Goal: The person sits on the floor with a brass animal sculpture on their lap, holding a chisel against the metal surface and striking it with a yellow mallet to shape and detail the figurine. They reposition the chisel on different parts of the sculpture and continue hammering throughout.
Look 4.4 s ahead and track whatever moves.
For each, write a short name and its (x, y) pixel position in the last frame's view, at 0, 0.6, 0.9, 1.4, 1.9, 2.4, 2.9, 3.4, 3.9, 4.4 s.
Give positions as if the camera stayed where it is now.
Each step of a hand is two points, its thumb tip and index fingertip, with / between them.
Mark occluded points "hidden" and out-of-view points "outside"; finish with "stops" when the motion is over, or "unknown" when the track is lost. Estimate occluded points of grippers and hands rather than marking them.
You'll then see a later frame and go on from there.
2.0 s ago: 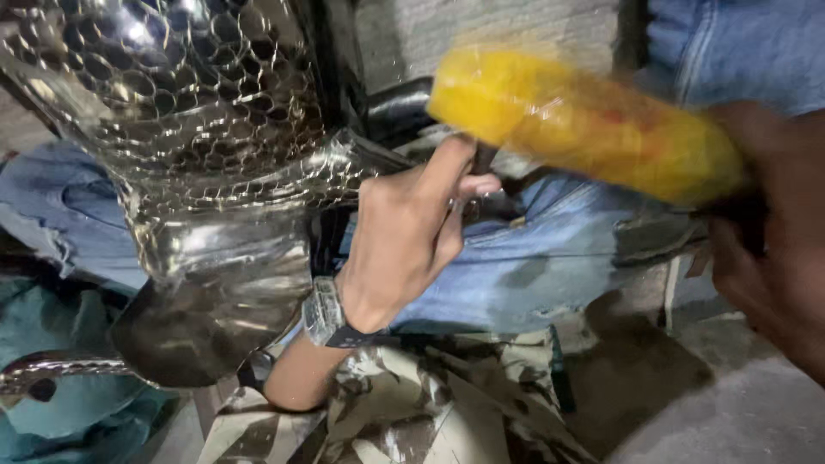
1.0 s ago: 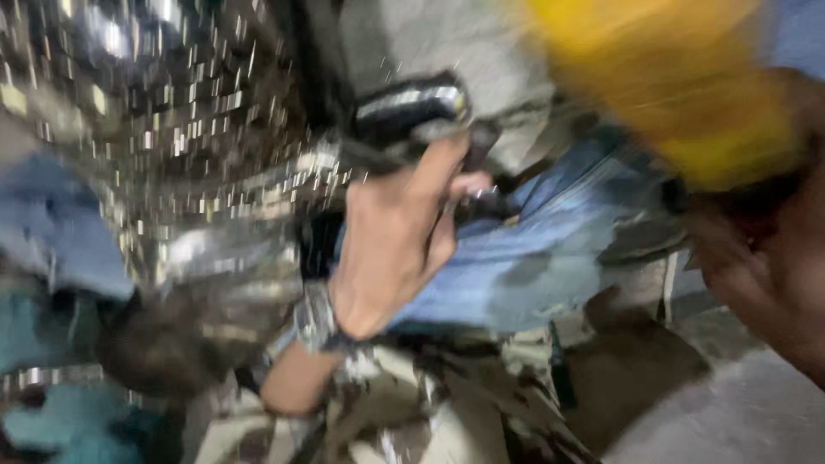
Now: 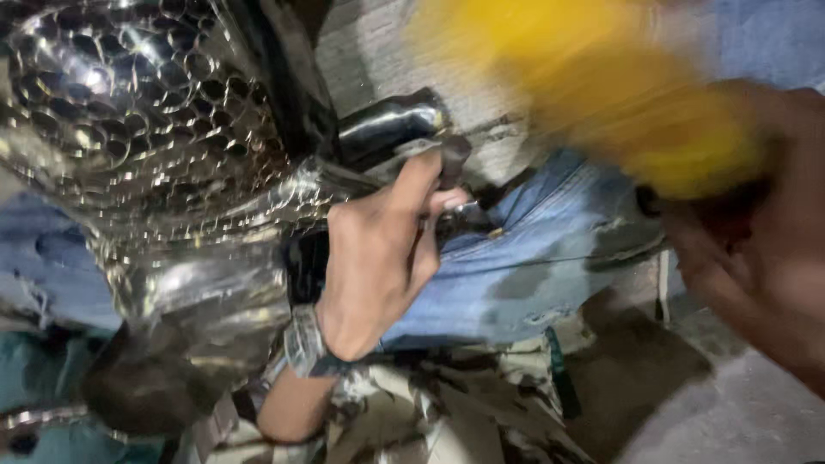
yellow tape-wrapped mallet: (606, 88) (569, 105) (583, 105) (551, 134) (647, 91) (552, 138) (608, 121) (753, 120) (729, 129) (730, 144)
steel chisel: (449, 165) (448, 167) (450, 168) (445, 175) (447, 170) (448, 176) (448, 173) (404, 170) (412, 248) (426, 222)
left hand: (417, 210)/(445, 154) (419, 217)/(447, 152) (421, 215)/(441, 143) (414, 218)/(440, 148) (410, 221)/(439, 151) (412, 226)/(445, 147) (411, 225)/(441, 152) (402, 205)/(411, 149) (467, 257)/(438, 218) (442, 236)/(432, 211)
right hand: (670, 189)/(651, 110) (686, 227)/(664, 134) (671, 228)/(647, 151) (699, 228)/(666, 149) (665, 234)/(655, 157) (669, 239)/(670, 155) (656, 263)/(670, 171) (673, 230)/(715, 183) (669, 273)/(650, 231) (660, 264)/(658, 232)

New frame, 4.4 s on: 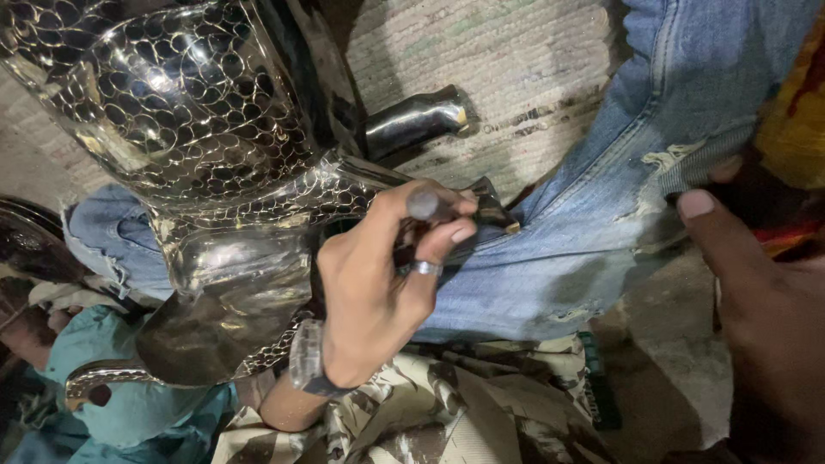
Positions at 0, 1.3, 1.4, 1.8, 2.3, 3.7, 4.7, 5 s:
yellow tape-wrapped mallet: (797, 129) (534, 202) (486, 191) (490, 194) (406, 200) (532, 204) (549, 203) (560, 196)
left hand: (453, 223)/(441, 197) (429, 244)/(418, 218) (430, 245)/(414, 211) (437, 244)/(424, 210) (425, 248)/(417, 228) (441, 256)/(437, 233) (439, 247)/(438, 224) (435, 256)/(436, 236)
right hand: (710, 262)/(709, 227) (687, 176)/(652, 107) (683, 177)/(641, 107) (669, 184)/(642, 123) (619, 184)/(599, 123) (731, 212)/(668, 164) (711, 220)/(666, 176) (714, 226)/(672, 184)

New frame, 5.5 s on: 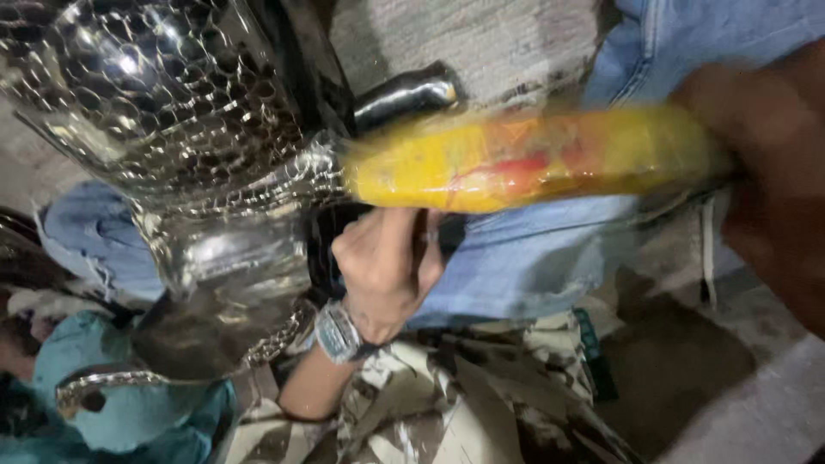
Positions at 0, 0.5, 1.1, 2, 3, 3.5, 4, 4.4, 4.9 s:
yellow tape-wrapped mallet: (535, 157) (555, 175) (559, 191) (585, 182) (603, 206) (605, 219) (789, 105) (788, 80) hidden
steel chisel: hidden hidden hidden hidden hidden hidden (419, 200) (440, 212) hidden
left hand: (431, 217)/(423, 202) (432, 233)/(429, 217) (435, 241)/(434, 221) (439, 238)/(437, 209) (451, 238)/(445, 204) (469, 220)/(475, 185) (451, 195)/(431, 170) (450, 201)/(446, 187) (484, 203)/(456, 190)
right hand: (699, 190)/(664, 143) (717, 188)/(687, 122) (704, 158)/(692, 119) (725, 206)/(681, 162) (694, 243)/(668, 187) (717, 221)/(721, 151) (698, 231)/(719, 211) (704, 191)/(722, 168) unknown

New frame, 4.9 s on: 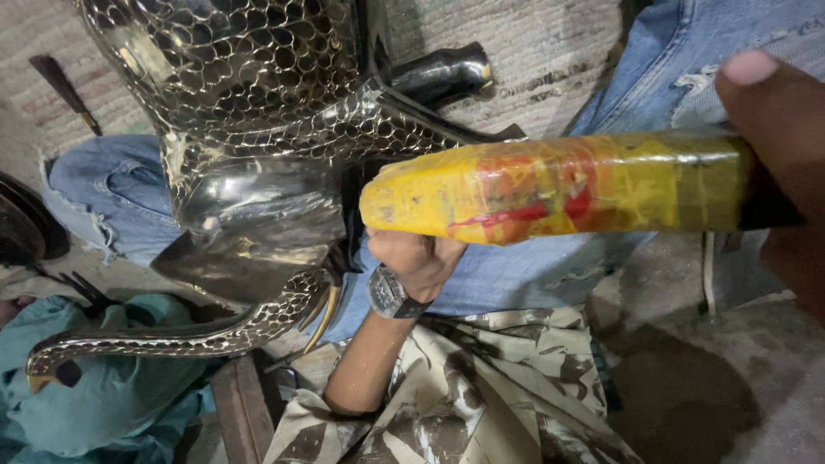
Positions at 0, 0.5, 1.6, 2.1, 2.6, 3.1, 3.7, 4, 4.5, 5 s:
left hand: (470, 204)/(443, 187) (478, 205)/(458, 165) (463, 198)/(452, 160) (476, 199)/(468, 176) (461, 186)/(451, 164) (450, 184)/(445, 184) (480, 217)/(467, 171) (481, 203)/(472, 166) (484, 204)/(462, 163) (477, 202)/(460, 166)

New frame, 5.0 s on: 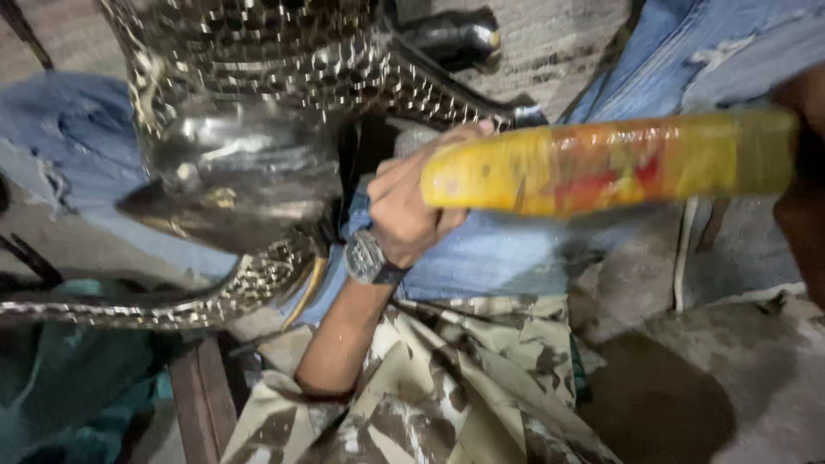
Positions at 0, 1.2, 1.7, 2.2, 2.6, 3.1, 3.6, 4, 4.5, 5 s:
left hand: (484, 180)/(470, 140) (476, 171)/(450, 131) (461, 148)/(472, 124) (475, 162)/(467, 131) (480, 174)/(461, 128) (478, 170)/(471, 127) (463, 156)/(456, 121) (446, 158)/(461, 126) (474, 164)/(466, 124) (471, 162)/(466, 121)

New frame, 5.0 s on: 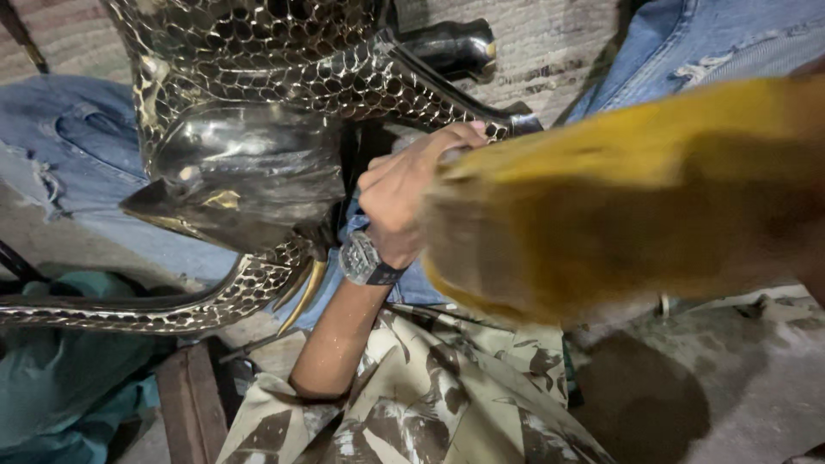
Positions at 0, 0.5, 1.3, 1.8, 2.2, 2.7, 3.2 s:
steel chisel: (454, 156) (462, 164) hidden hidden (456, 175) hidden hidden
left hand: (470, 168)/(466, 127) (477, 174)/(469, 133) (476, 172)/(464, 135) (468, 162)/(459, 137) (476, 160)/(460, 137) (470, 173)/(463, 142) (473, 170)/(466, 150)

